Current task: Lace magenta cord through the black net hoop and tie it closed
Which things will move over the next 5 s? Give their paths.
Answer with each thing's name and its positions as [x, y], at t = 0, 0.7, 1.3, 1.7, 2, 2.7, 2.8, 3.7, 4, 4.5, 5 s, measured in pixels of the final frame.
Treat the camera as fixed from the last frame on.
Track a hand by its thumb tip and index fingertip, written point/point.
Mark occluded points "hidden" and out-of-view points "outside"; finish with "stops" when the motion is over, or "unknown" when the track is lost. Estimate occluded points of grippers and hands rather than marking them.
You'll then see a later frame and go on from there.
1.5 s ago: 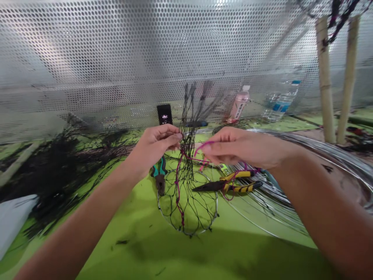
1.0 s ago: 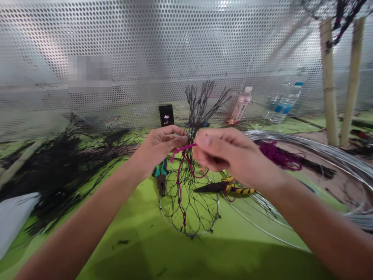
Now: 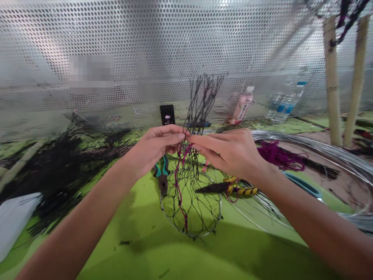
magenta cord: [177, 166] [177, 166] [183, 164] [183, 162] [182, 163] [181, 167] [181, 168] [186, 164] stops
left hand: [188, 137]/[188, 136] [186, 136]/[184, 122] [185, 134]/[183, 132] [188, 135]/[185, 132] [186, 135]/[186, 134] [183, 133]/[177, 130] [183, 133]/[174, 129] [181, 139]/[184, 135] [185, 140]/[187, 136] [191, 142]/[197, 134] [186, 139]/[188, 134]
right hand: [197, 146]/[192, 145] [198, 143]/[196, 145] [197, 143]/[192, 147] [192, 143]/[191, 154] [191, 146]/[188, 154] [188, 157]/[181, 159] [187, 158]/[181, 161] [193, 142]/[193, 153] [192, 139]/[194, 153] [195, 140]/[193, 148] [194, 141]/[189, 143]

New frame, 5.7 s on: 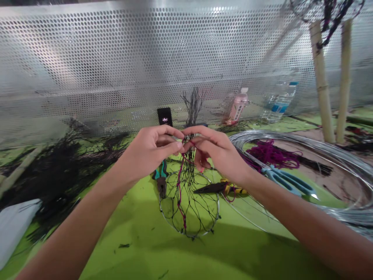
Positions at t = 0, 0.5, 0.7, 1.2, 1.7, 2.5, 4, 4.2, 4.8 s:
magenta cord: [181, 166] [182, 167] [181, 163] [179, 165] [189, 153] [176, 146] [178, 170] stops
left hand: [185, 146]/[185, 141] [189, 153]/[178, 147] [176, 130]/[172, 138] [187, 132]/[192, 151] [187, 136]/[190, 148] [172, 137]/[177, 144] [192, 143]/[198, 137] [196, 142]/[200, 144] [189, 139]/[192, 134]
right hand: [197, 148]/[182, 138] [186, 152]/[179, 141] [186, 151]/[180, 144] [188, 157]/[180, 155] [213, 125]/[207, 121] [254, 97]/[261, 97] [202, 140]/[200, 147] [205, 135]/[204, 144] [208, 137]/[205, 140]

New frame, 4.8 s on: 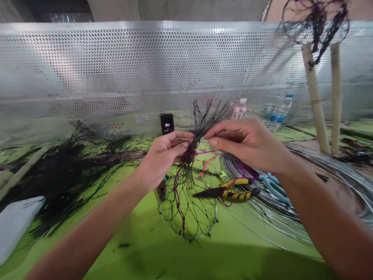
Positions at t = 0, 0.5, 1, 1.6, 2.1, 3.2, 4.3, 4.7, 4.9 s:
black net on wire hoop: [188, 186] [188, 185] [188, 185] [189, 185] [188, 185] [187, 186] [187, 195] [188, 186] [188, 186]
magenta cord: [179, 170] [179, 168] [174, 166] [175, 166] [174, 165] [176, 166] [171, 149] [180, 169] [180, 166]
left hand: [190, 144]/[193, 139] [188, 145]/[190, 140] [171, 138]/[169, 130] [179, 135]/[177, 127] [181, 137]/[173, 135] [186, 143]/[179, 139] [183, 145]/[181, 142] [185, 148]/[189, 148] [181, 147]/[191, 143]
right hand: [207, 142]/[205, 145] [199, 135]/[204, 150] [201, 139]/[210, 149] [207, 140]/[211, 147] [201, 140]/[208, 149] [206, 137]/[215, 146] [183, 171]/[163, 160] [185, 147]/[184, 140] [191, 142]/[190, 141]

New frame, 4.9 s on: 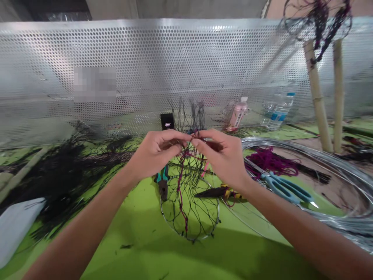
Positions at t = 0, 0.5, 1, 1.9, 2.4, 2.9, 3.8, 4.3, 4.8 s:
magenta cord: [182, 166] [182, 167] [184, 165] [183, 169] [183, 166] [183, 165] [189, 169] [188, 165] [188, 157]
left hand: [183, 147]/[192, 143] [184, 141]/[182, 135] [182, 143]/[177, 138] [197, 145]/[195, 146] [187, 134]/[187, 135] [180, 128]/[176, 136] [201, 144]/[203, 148] [195, 140]/[201, 146] [177, 137]/[188, 135]
right hand: [193, 142]/[191, 140] [196, 142]/[194, 143] [197, 143]/[196, 144] [203, 143]/[200, 142] [201, 140]/[200, 143] [199, 138]/[200, 146] [198, 129]/[206, 151] [206, 129]/[202, 137] [203, 142]/[203, 132]

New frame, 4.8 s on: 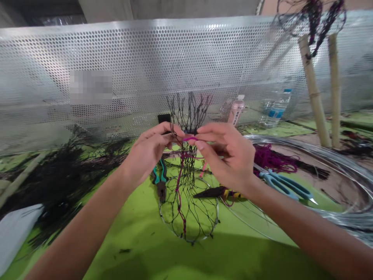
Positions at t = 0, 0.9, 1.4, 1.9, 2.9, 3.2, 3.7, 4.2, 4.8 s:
magenta cord: [183, 159] [183, 164] [180, 163] [183, 167] [188, 137] [185, 141] [192, 140] [195, 134] [185, 130]
left hand: [172, 139]/[183, 136] [177, 143]/[180, 138] [180, 149]/[177, 143] [188, 160]/[183, 134] [194, 151]/[192, 148] [197, 145]/[196, 146] [198, 139]/[195, 147] [198, 141]/[194, 122] [188, 131]/[192, 127]
right hand: [198, 143]/[197, 134] [191, 147]/[186, 144] [191, 154]/[173, 138] [190, 149]/[177, 150] [216, 121]/[217, 108] [223, 112]/[227, 98] [217, 125]/[215, 110] [236, 102]/[239, 87] [228, 117]/[229, 122]

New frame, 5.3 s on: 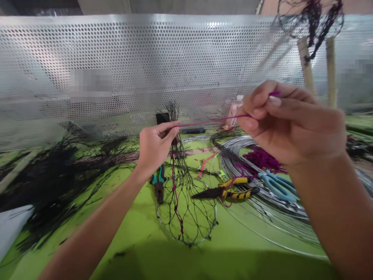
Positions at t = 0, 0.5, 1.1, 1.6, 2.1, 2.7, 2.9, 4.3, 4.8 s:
black net on wire hoop: [184, 189] [185, 189] [187, 202] [187, 201] [190, 209] [195, 208] [196, 207] [186, 203] [186, 206]
magenta cord: [177, 130] [177, 164] [211, 177] [197, 170] [189, 186] [195, 197] [197, 201] [183, 205] [182, 209]
left hand: [179, 128]/[181, 124] [188, 132]/[188, 133] [215, 179]/[210, 195] [201, 159]/[194, 179] [183, 172]/[185, 190] [193, 207]/[195, 217] [193, 204]/[195, 217] [173, 181]/[176, 194] [177, 185]/[178, 192]
right hand: [259, 99]/[263, 108] [209, 140]/[217, 150] [206, 152]/[219, 160] [205, 169]/[205, 178] [202, 194]/[199, 203] [211, 197]/[218, 213] [206, 185]/[213, 200] [256, 169]/[268, 178] unknown

